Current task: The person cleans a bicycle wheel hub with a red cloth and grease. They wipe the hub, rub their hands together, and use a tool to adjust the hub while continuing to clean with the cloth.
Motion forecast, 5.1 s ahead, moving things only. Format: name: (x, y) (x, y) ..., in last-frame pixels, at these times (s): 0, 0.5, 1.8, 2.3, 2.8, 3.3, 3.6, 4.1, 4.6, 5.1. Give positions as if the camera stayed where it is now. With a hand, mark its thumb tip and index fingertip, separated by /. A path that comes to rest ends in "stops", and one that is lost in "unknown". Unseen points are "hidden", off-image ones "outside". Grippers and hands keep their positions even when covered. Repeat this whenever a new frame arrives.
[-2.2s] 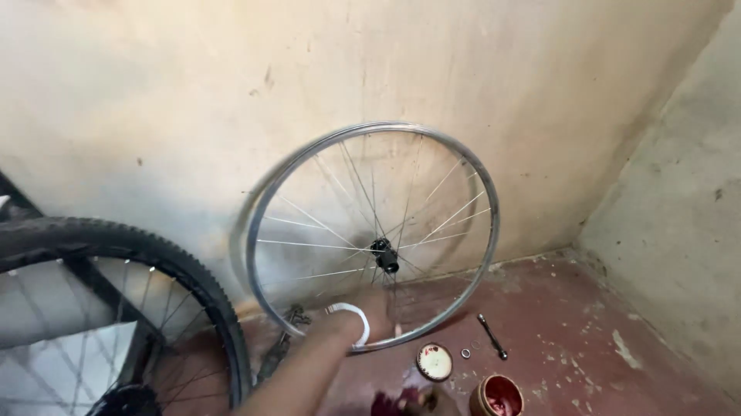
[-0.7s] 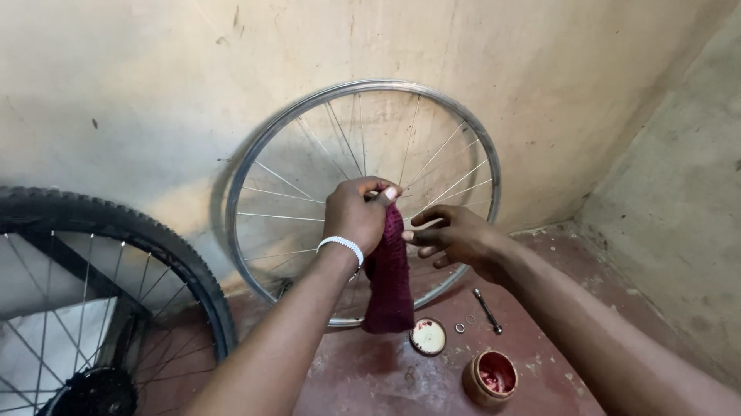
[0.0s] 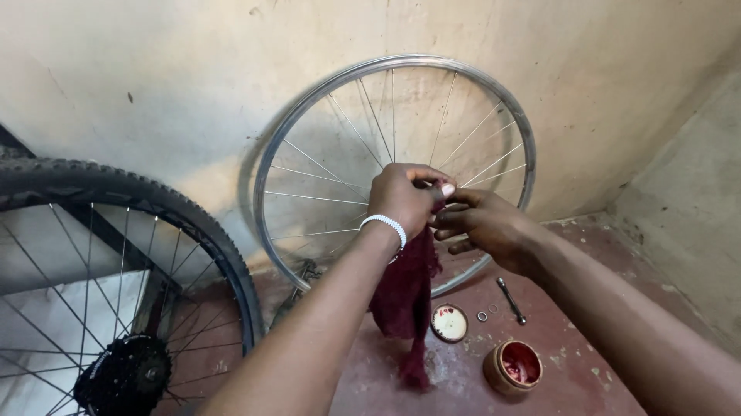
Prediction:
dark red cloth: (405, 289) (411, 269) (400, 260) (382, 262) (387, 261) (382, 262) (384, 259) (382, 267) stops
thick silver spacer ring: (482, 315) (482, 315) (482, 315) (482, 315) (482, 315) (482, 315) (482, 315) (466, 305) (479, 314) hidden
left hand: (448, 197)/(450, 188) (456, 196)/(436, 189) (394, 202)/(396, 204) (386, 207)/(382, 209) (385, 209)/(383, 212) stops
right hand: (434, 222)/(432, 209) (442, 204)/(441, 204) (485, 312)/(496, 309) (489, 323)/(493, 315) (492, 317)/(498, 321) (473, 315)/(482, 311) (478, 316)/(481, 311) (470, 314)/(471, 314) (476, 320)/(488, 316) (483, 318)/(490, 324)

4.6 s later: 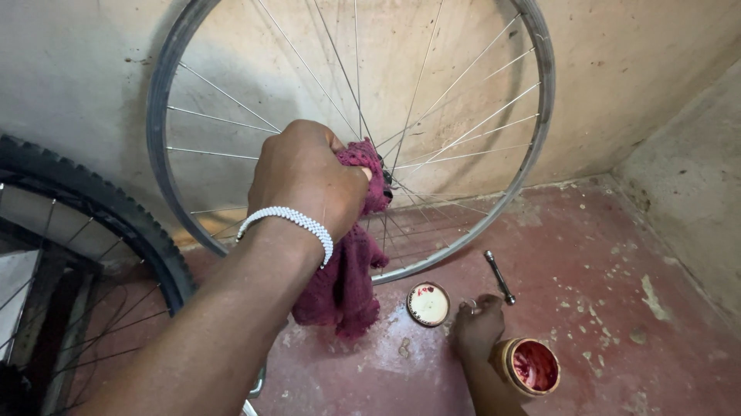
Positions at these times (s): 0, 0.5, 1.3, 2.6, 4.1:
dark red cloth: (345, 263) (344, 268) (351, 271) (357, 319) (395, 211)
black hub axle with silver ends: (499, 277) (499, 277) (504, 281) (439, 186) (392, 179)
left hand: (349, 182)/(349, 179) (347, 184)/(348, 183) (361, 188)/(355, 184) (417, 88)/(421, 108) (344, 95)/(369, 128)
right hand: (467, 307)/(481, 302) (474, 302)/(481, 308) (507, 297)/(517, 303) (434, 213)/(436, 261) (377, 183)/(400, 259)

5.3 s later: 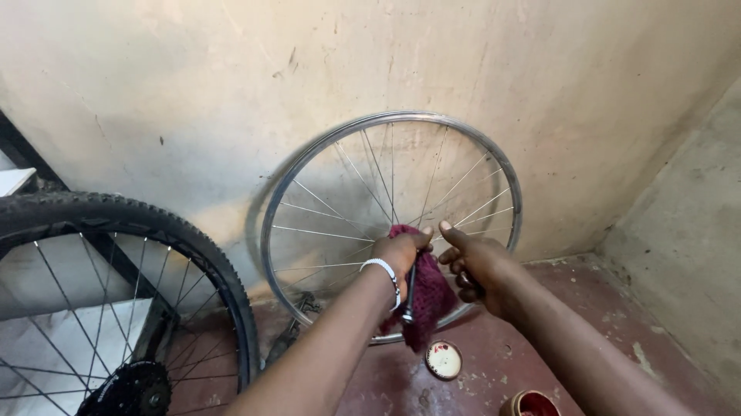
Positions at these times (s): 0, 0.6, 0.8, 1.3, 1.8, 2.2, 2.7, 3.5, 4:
dark red cloth: (426, 291) (434, 322) (424, 319) (429, 326) (403, 346) (404, 394) (411, 390) stops
black hub axle with silver ends: (411, 287) (426, 292) (422, 292) (420, 290) hidden hidden hidden hidden hidden
left hand: (452, 231)/(414, 242) (423, 238)/(430, 250) (439, 229)/(416, 253) (436, 230)/(408, 251) (415, 287)/(405, 289) (412, 351)/(404, 346) (427, 351)/(419, 346) stops
right hand: (442, 228)/(444, 262) (446, 251)/(432, 247) (437, 255)/(425, 246) (432, 268)/(432, 227) (468, 263)/(468, 261) (465, 362)/(459, 348) (447, 356)/(450, 338) (443, 359)/(436, 338) (451, 362)/(444, 343)

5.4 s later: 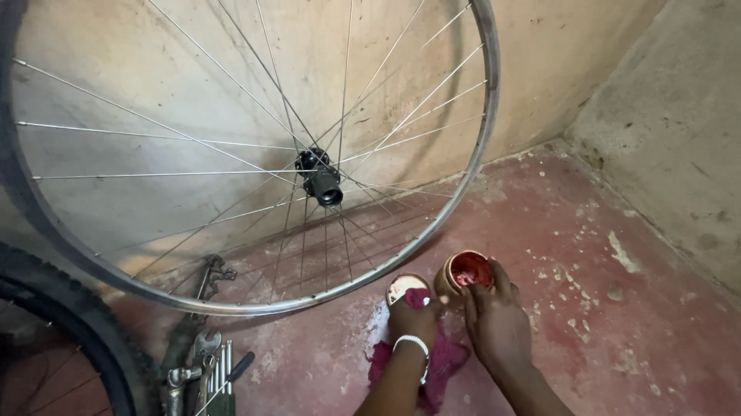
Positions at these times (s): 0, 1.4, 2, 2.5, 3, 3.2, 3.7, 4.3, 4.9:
dark red cloth: (433, 358) (409, 367) (402, 378) (400, 378) (399, 372) (402, 373) (397, 374) (402, 371) (392, 369)
round jar of red grease: (465, 276) (441, 256) (441, 256) (441, 256) (441, 256) (441, 256) (441, 256) (441, 256) (442, 263)
left hand: (441, 302)/(430, 302) (389, 313)/(381, 310) (383, 314)/(378, 309) (385, 312)/(380, 308) (383, 311)/(380, 309) (384, 314)/(379, 309) (380, 314)/(377, 308) (380, 317)/(370, 309) (368, 307)/(360, 306)
right hand: (467, 294)/(473, 289) (460, 304)/(472, 301) (409, 310)/(392, 292) (404, 313)/(395, 285) (402, 315)/(390, 290) (408, 315)/(387, 297) (400, 314)/(385, 283) (408, 309)/(400, 294) (443, 279)/(446, 268)

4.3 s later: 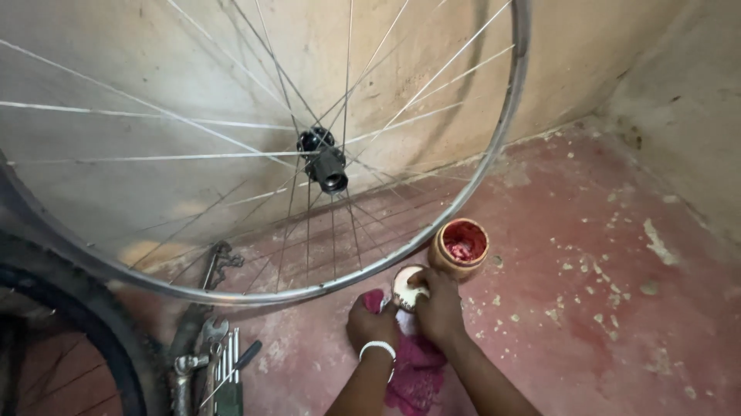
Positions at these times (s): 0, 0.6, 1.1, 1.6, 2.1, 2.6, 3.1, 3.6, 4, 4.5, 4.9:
dark red cloth: (415, 365) (405, 364) (402, 376) (340, 333) (261, 324) (300, 324) (297, 232) (357, 356) (320, 277) (314, 250) (338, 204)
black hub axle with silver ends: hidden hidden hidden (328, 338) (196, 344) (221, 292) (213, 220) (271, 237) (320, 234) (343, 228) (398, 140)
round jar of red grease: (459, 247) (460, 257) (468, 259) outside stops
thick silver spacer ring: hidden hidden hidden hidden hidden hidden hidden (211, 188) (313, 181) (446, 171) hidden
left hand: (393, 309)/(383, 301) (380, 300)/(372, 299) (377, 307)/(370, 306) (303, 231)/(291, 247) (15, 57)/(71, 143) (99, 45)/(154, 140) (182, 98)/(235, 117) (231, 109)/(267, 126) (207, 118)/(269, 136) (257, 112)/(283, 127) (287, 117)/(325, 122)
right hand: (422, 302)/(414, 287) (460, 273)/(463, 262) (481, 278)/(479, 259) (374, 339)/(366, 338) unknown

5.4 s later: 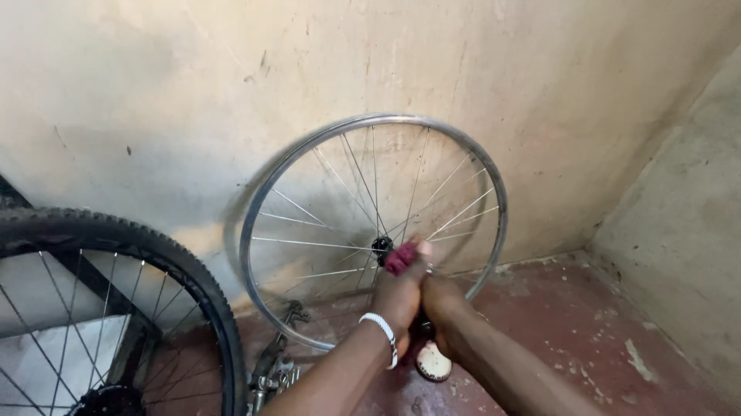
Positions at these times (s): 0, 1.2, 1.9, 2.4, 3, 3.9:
dark red cloth: (403, 261) (361, 298) (396, 294) (398, 287) (387, 277) (395, 305)
left hand: (421, 263)/(420, 247) (435, 245)/(431, 247) (387, 227)/(398, 252) (412, 250)/(407, 259) (380, 242)/(368, 254) (358, 216)/(383, 235)
right hand: (420, 273)/(401, 291) (422, 265)/(397, 286) (394, 263)/(401, 284) (414, 243)/(399, 280) (387, 256)/(385, 274) (386, 256)/(390, 235)

